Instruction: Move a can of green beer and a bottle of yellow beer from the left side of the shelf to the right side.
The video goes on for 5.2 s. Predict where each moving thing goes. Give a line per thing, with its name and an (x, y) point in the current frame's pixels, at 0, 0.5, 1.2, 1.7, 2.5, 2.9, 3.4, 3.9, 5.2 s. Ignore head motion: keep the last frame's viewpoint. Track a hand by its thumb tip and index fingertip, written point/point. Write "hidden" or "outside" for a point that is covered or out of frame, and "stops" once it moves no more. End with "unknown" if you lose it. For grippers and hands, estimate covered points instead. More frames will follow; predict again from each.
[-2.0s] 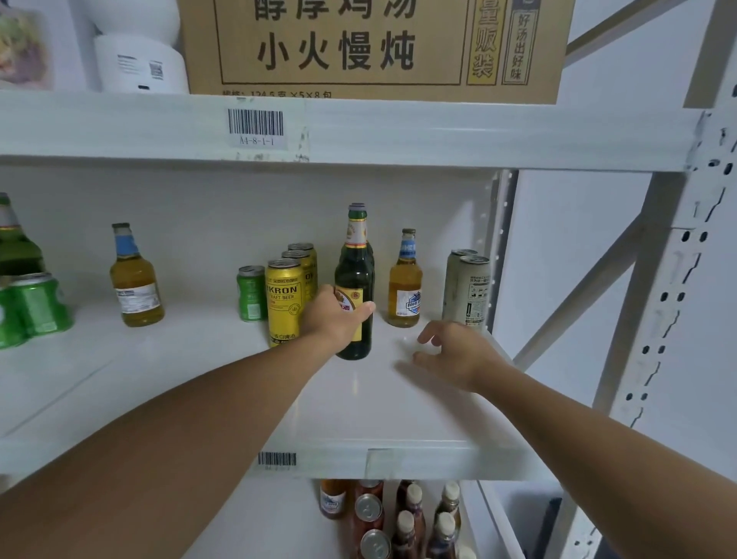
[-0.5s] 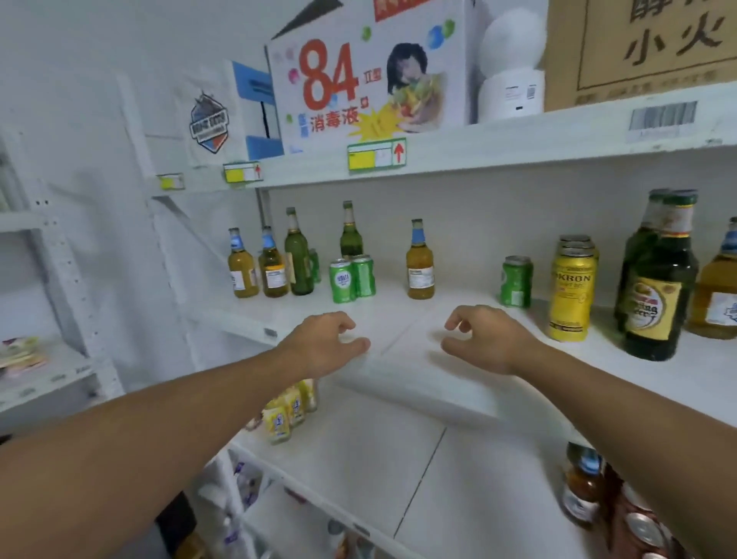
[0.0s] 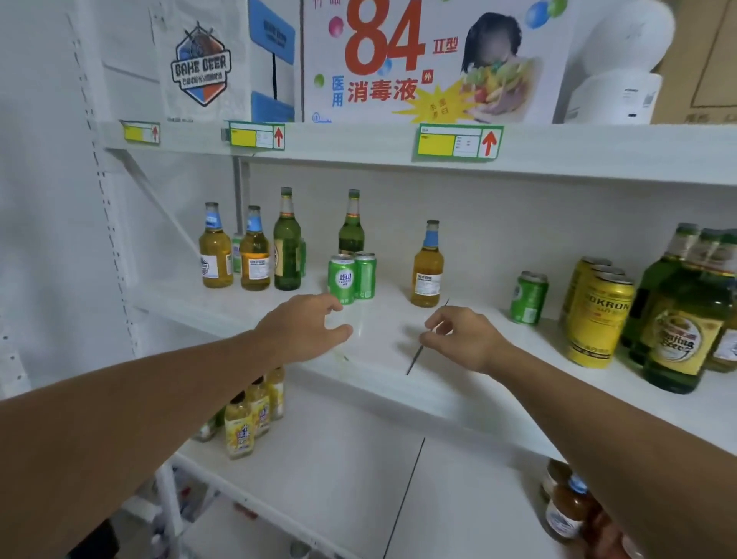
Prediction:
green beer can: (341, 279) (341, 279) (337, 282) (326, 276) (417, 290) (433, 292) (432, 294) (498, 312) (532, 308)
yellow beer bottle with blue neck label: (427, 270) (427, 270) (427, 270) (402, 273) (517, 310) (536, 313) (529, 313) (646, 349) outside
left hand: (353, 324)/(340, 304) (359, 291)/(330, 275) (356, 284)/(340, 275) (333, 281)/(322, 274) (431, 298)/(417, 289) (448, 302)/(430, 291) (441, 303)/(427, 297) (517, 323)/(498, 317) (556, 323)/(523, 307)
right hand: (421, 335)/(427, 328) (424, 289)/(442, 276) (409, 277)/(432, 263) (381, 281)/(409, 264) (487, 317)/(525, 298) (502, 319)/(544, 299) (495, 318)/(539, 299) (603, 353)/(651, 332) (709, 380)/outside

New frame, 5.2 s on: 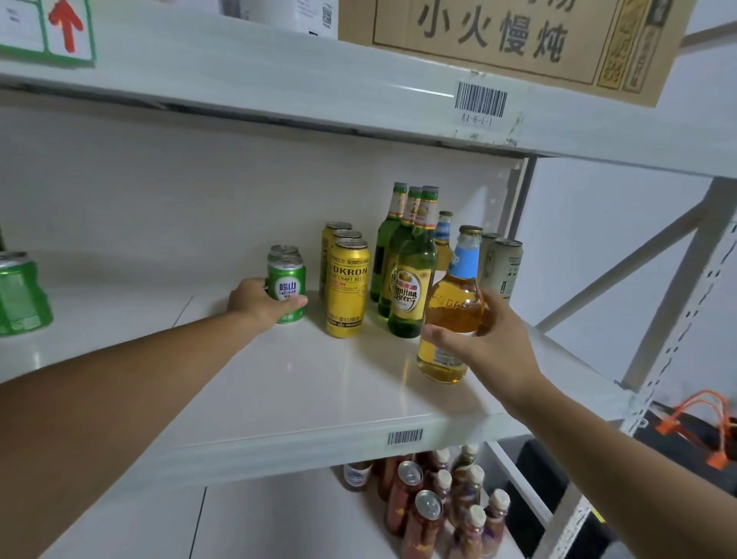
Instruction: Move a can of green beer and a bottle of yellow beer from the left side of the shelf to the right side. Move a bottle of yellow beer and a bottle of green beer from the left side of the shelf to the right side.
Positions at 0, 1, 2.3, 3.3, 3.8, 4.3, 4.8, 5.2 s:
yellow beer bottle with blue neck label: (453, 315) (455, 283) (441, 273) stops
left hand: (311, 300)/(280, 288) (421, 325)/(415, 312) (363, 342)/(349, 331) outside outside outside outside outside
right hand: (428, 334)/(452, 296) (446, 295)/(466, 272) (434, 342)/(440, 326) outside outside outside outside outside

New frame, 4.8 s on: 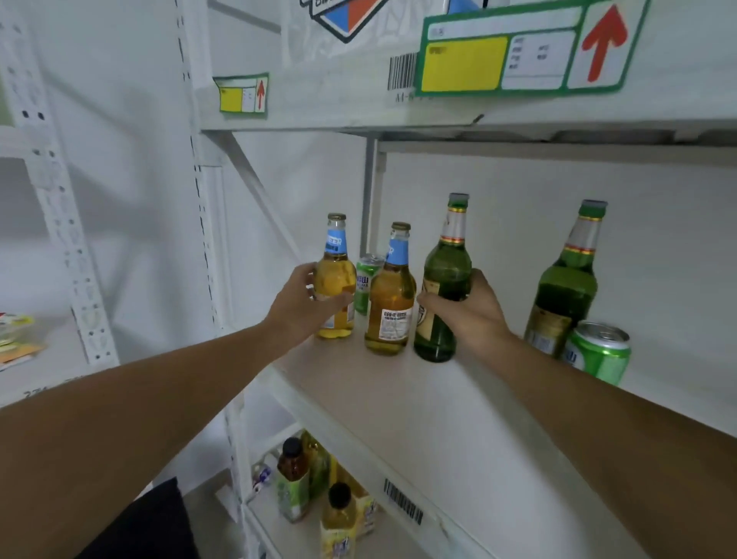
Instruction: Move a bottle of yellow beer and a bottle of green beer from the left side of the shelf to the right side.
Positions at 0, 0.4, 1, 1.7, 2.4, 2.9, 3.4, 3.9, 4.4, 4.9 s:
yellow beer bottle with blue neck label: (334, 285) (334, 291) (357, 343) outside hidden hidden hidden hidden hidden hidden
green beer bottle: (444, 287) (451, 293) (522, 327) outside hidden hidden hidden hidden hidden hidden
left hand: (350, 294)/(320, 266) (353, 298)/(324, 273) (385, 358)/(343, 313) outside/(552, 470) unknown
right hand: (421, 298)/(444, 279) (426, 303)/(450, 282) (484, 343)/(508, 307) outside unknown

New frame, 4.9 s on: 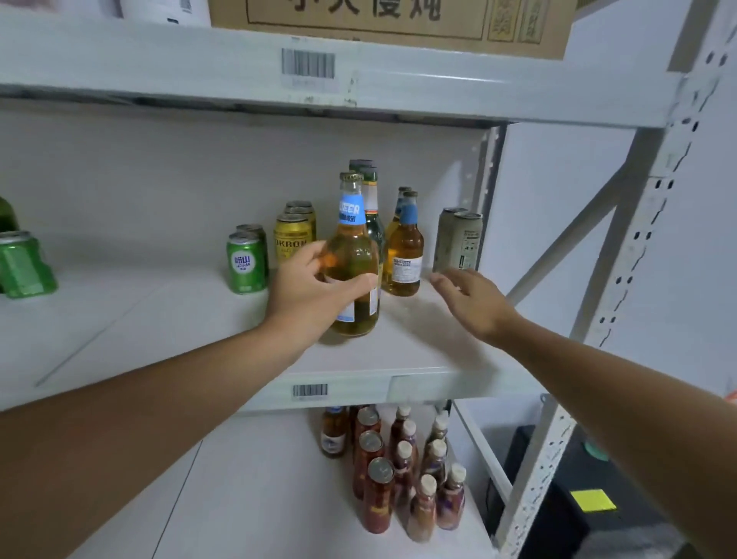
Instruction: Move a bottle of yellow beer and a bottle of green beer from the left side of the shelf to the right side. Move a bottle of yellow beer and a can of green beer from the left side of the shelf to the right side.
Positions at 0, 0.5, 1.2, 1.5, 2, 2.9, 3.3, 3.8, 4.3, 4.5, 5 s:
yellow beer bottle with blue neck label: (350, 265) (438, 284) (410, 260) stops
green beer can: (23, 265) (23, 265) (23, 265) (23, 265) (23, 265) (23, 265) (23, 265) (23, 265) (19, 264) (16, 265) (6, 265)
left hand: (374, 281)/(348, 250) (469, 291)/(438, 272) (434, 270)/(402, 255) (443, 280)/(409, 267) (392, 319)/(390, 304) outside outside outside outside outside outside
right hand: (431, 272)/(435, 294) (483, 300)/(482, 293) (476, 304)/(476, 294) (478, 305)/(478, 295) (453, 315)/(452, 303) (36, 400)/(79, 371) outside outside outside/(39, 237) outside/(32, 242) outside/(28, 241)

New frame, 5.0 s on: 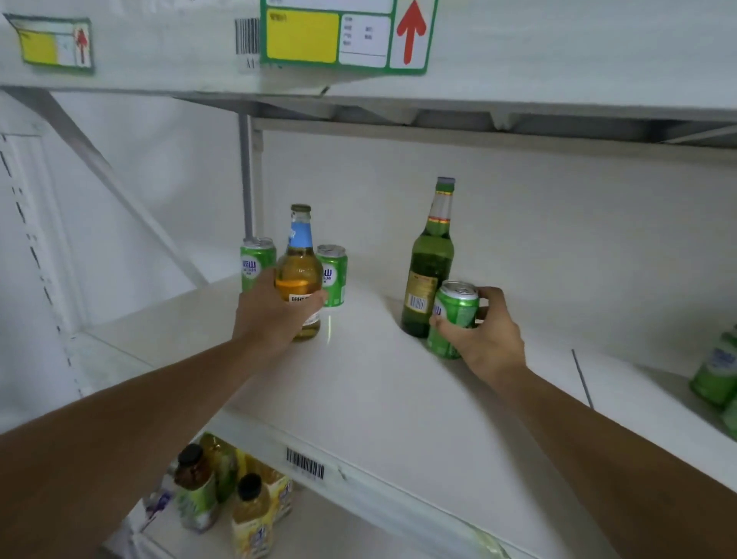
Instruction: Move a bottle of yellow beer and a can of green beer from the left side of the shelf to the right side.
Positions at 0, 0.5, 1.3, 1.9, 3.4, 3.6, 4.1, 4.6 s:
yellow beer bottle with blue neck label: (299, 279) (320, 292) (411, 341) (601, 417) outside outside outside outside
green beer can: (453, 319) (450, 323) (607, 403) outside outside stops
left hand: (329, 294)/(301, 282) (355, 306)/(331, 294) (495, 398)/(454, 362) outside/(729, 474) outside outside unknown
right hand: (433, 316)/(469, 294) (432, 320)/(463, 292) (590, 407)/(621, 356) outside outside outside unknown

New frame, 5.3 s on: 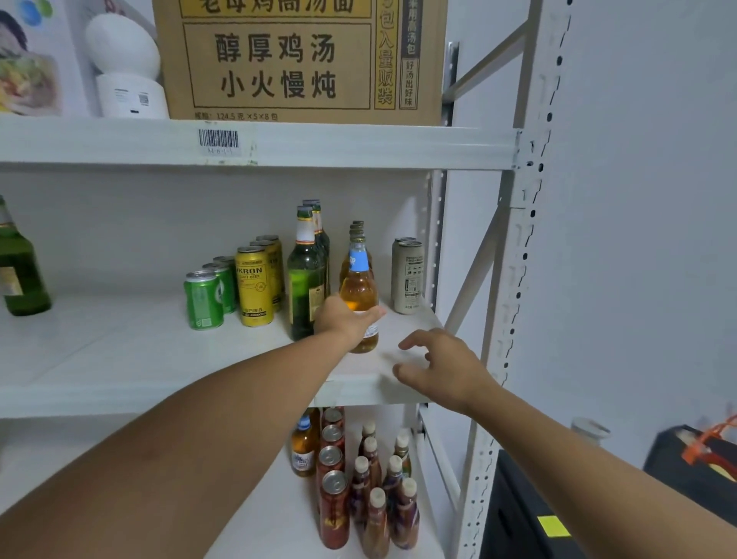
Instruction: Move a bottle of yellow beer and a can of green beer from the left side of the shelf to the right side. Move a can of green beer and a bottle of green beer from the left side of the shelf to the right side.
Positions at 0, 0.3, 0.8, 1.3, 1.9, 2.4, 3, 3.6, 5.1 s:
green beer bottle: (16, 264) (16, 264) (16, 264) (16, 264) (16, 264) (16, 264) (16, 260) (19, 262) (78, 292)
left hand: (385, 308)/(360, 307) (386, 301)/(356, 303) (227, 337)/(216, 323) outside outside outside outside outside (11, 308)/outside
right hand: (396, 365)/(399, 344) (404, 370)/(406, 348) (288, 362)/(291, 344) (61, 363)/(72, 349) outside outside/(17, 269) outside/(5, 241) outside/(6, 246) (8, 288)/(56, 270)

